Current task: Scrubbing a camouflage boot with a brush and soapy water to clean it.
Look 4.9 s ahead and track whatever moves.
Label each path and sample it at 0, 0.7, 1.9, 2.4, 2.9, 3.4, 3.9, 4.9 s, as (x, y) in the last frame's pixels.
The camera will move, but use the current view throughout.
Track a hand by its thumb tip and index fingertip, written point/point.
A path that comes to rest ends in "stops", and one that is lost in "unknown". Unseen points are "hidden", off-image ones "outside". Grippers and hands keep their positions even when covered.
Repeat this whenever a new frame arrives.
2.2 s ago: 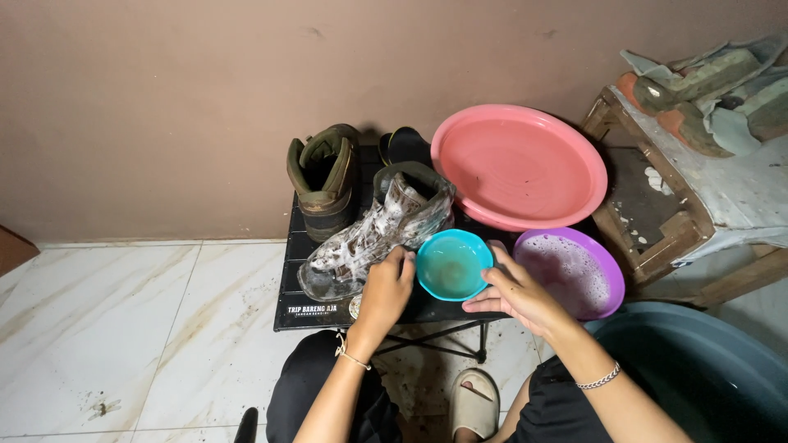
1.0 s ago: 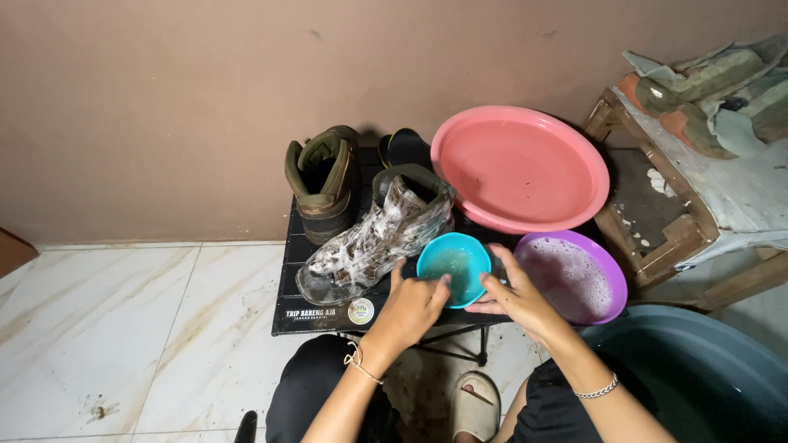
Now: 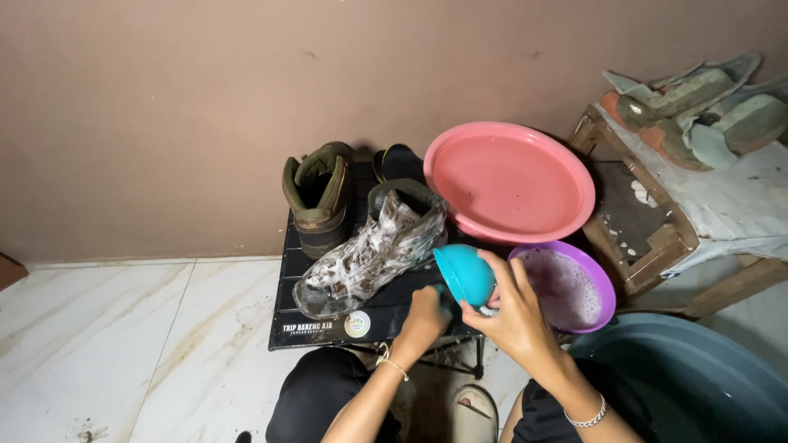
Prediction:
soapy brown camouflage boot: (372, 253) (372, 253) (385, 242) (391, 263) (387, 273) (384, 281) (386, 267) (388, 276)
small turquoise bowl: (465, 273) (498, 196) (475, 195) (454, 204) (416, 219) (389, 235) (424, 228) (396, 226)
left hand: (437, 313)/(438, 312) (403, 281)/(404, 277) (360, 247)/(353, 234) (392, 250)/(372, 240) (365, 255)/(356, 249) (350, 261)/(346, 253) (383, 306)/(358, 246) (389, 301)/(362, 251)
right hand: (466, 307)/(477, 254) (485, 216)/(502, 182) (504, 187)/(495, 194) (479, 197)/(481, 187) (434, 207)/(452, 194) (408, 226)/(418, 206) (440, 224)/(454, 200) (411, 237)/(429, 202)

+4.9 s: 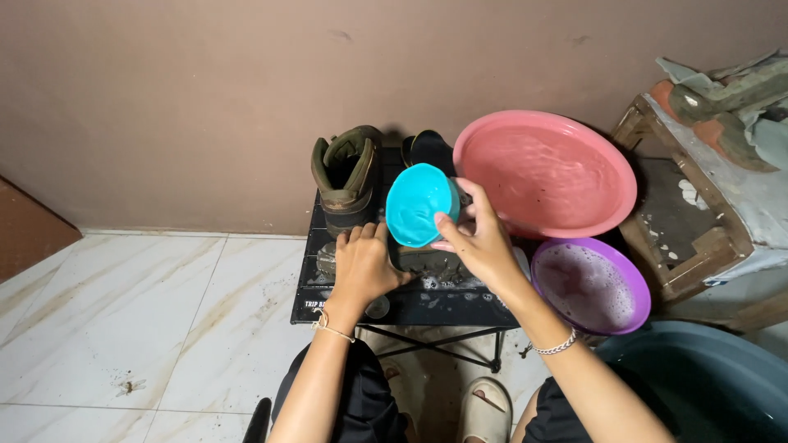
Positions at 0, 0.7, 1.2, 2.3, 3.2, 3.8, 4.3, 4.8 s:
soapy brown camouflage boot: (410, 256) (410, 232) (400, 232) (417, 240) (422, 241) (422, 233) (423, 233) (416, 230)
small turquoise bowl: (422, 204) (496, 180) (508, 221) (526, 178) stops
pale blue scrub brush: (521, 263) (521, 263) (521, 263) (500, 268) (561, 247) (484, 220) (483, 227) (446, 232)
left hand: (410, 281)/(385, 229) (380, 276)/(371, 219) (373, 285)/(358, 232) (409, 285)/(385, 249) (411, 257)/(395, 240) (414, 240)/(398, 224) (398, 224)/(397, 231) (395, 221)/(394, 224)
right hand: (437, 216)/(457, 183) (484, 205)/(520, 152) (519, 206)/(535, 198) (498, 263)/(512, 260) (561, 257)/(562, 253) (468, 223)/(494, 232) (470, 225)/(498, 234) (428, 246)/(451, 250)

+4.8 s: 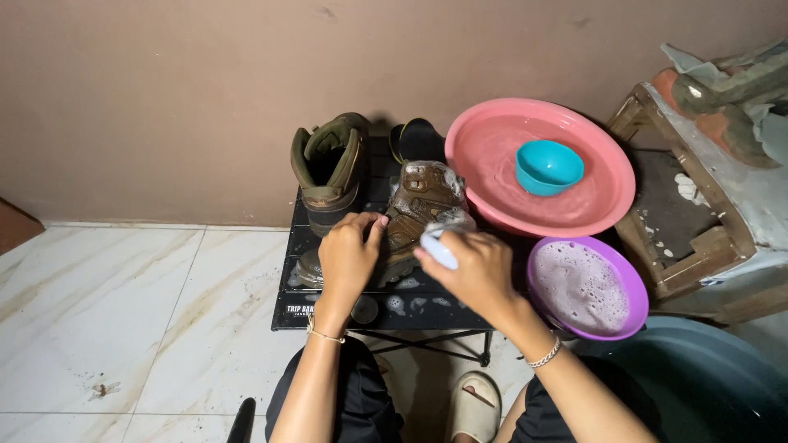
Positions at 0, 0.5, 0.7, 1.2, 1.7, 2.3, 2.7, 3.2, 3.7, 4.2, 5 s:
pale blue scrub brush: (442, 244) (418, 244) (418, 240) (413, 255) (423, 251) (403, 262) (398, 269) (451, 259) (565, 283) (472, 292) (429, 313)
left hand: (383, 220)/(382, 222) (364, 228)/(369, 230) (362, 226)/(369, 235) (327, 231)/(373, 231) (322, 225)/(371, 225) (316, 225)/(370, 221) (318, 236)/(359, 222) (344, 291)/(328, 240) (405, 304)/(397, 259) (378, 317)/(413, 272) (390, 309)/(410, 263)
right hand: (418, 249)/(443, 252) (405, 277)/(410, 279) (400, 273)/(405, 276) (402, 280)/(412, 285) (405, 271)/(418, 277) (393, 278)/(405, 285) (398, 273)/(418, 282) (445, 258)/(455, 261) (541, 277)/(571, 270) (456, 288)/(468, 287) (411, 327)/(427, 325)

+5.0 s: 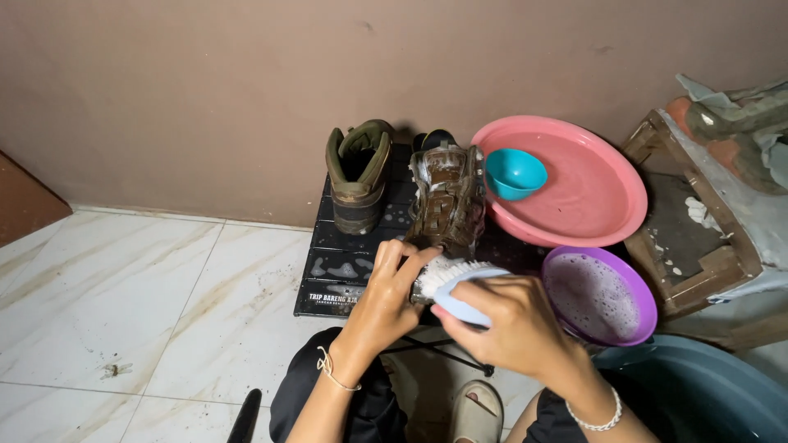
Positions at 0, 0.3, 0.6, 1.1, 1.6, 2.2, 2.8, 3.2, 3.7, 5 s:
soapy brown camouflage boot: (446, 215) (441, 213) (439, 213) (438, 210) (444, 207) (452, 200) (455, 195) (458, 190) (458, 191) (451, 190)
pale blue scrub brush: (462, 287) (466, 284) (466, 289) (457, 286) (487, 279) (499, 272) (514, 265) (518, 264) (511, 257) (538, 249)
left hand: (414, 296)/(438, 252) (408, 294)/(435, 248) (407, 293)/(432, 246) (435, 279)/(437, 240) (440, 274)/(431, 241) (471, 262)/(457, 234) (485, 263)/(473, 201) (495, 252)/(480, 210) (482, 242)/(483, 208) (476, 254)/(454, 203)
right hand: (438, 306)/(454, 306) (440, 299)/(455, 303) (439, 307)/(458, 315) (429, 302)/(441, 302) (462, 287)/(474, 288) (476, 278)/(486, 277) (484, 276)/(492, 276) (487, 269)/(495, 271) (478, 255)/(487, 266) (518, 247)/(535, 261)

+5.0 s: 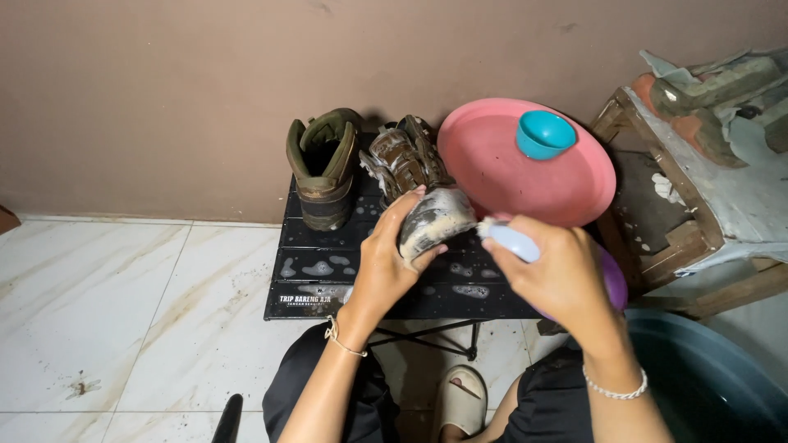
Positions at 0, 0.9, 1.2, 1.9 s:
soapy brown camouflage boot: (419, 182) (427, 196) (425, 196) (407, 194)
pale blue scrub brush: (510, 239) (462, 278) (462, 266) (443, 257)
left hand: (448, 247)/(422, 195) (416, 274)/(432, 230) (408, 282)/(435, 233) (381, 275)/(388, 224)
right hand: (490, 238)/(508, 252) (444, 274)/(463, 275) (437, 272)/(455, 284) (425, 268)/(437, 264)

